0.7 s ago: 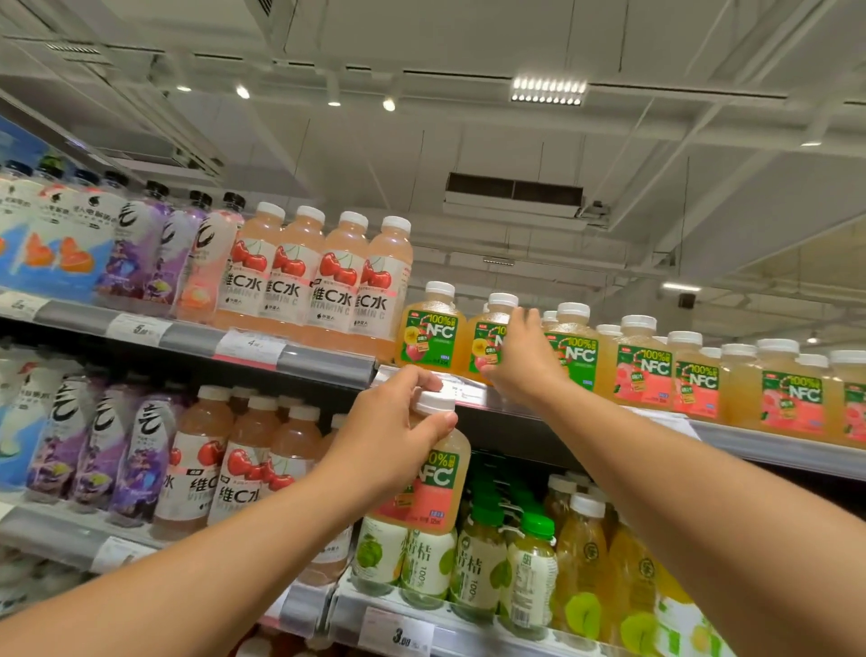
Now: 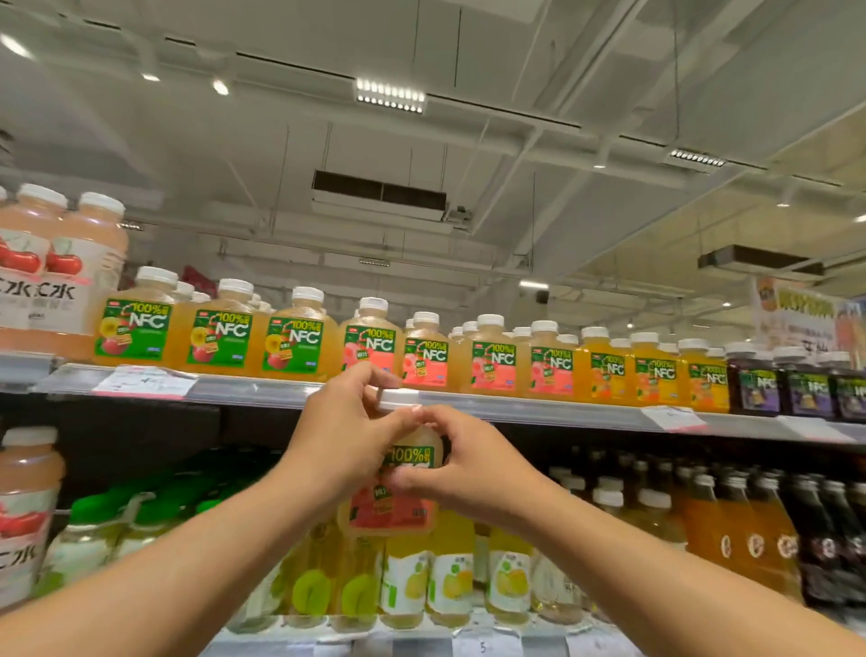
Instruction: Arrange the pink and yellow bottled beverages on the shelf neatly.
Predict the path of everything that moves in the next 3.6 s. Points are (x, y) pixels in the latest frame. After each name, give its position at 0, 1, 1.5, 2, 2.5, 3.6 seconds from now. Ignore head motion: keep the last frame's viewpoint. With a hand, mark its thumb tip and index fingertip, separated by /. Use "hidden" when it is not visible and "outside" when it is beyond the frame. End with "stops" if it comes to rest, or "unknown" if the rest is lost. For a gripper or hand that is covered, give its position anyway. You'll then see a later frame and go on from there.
pink-label NFC juice bottle: (392, 474) (441, 350) stops
pink-label NFC juice bottle: (490, 360) (490, 360) (490, 360) (472, 358) (475, 357) (497, 361)
left hand: (424, 406)/(400, 388) (377, 457)/(402, 384) (380, 462)/(403, 384) (383, 465)/(403, 383) (380, 465)/(403, 383) (371, 487)/(388, 399)
right hand: (382, 480)/(389, 425) (428, 336)/(445, 312) (426, 343)/(446, 346) (488, 357)/(510, 356) (494, 351)/(500, 338) (516, 426)/(513, 393)

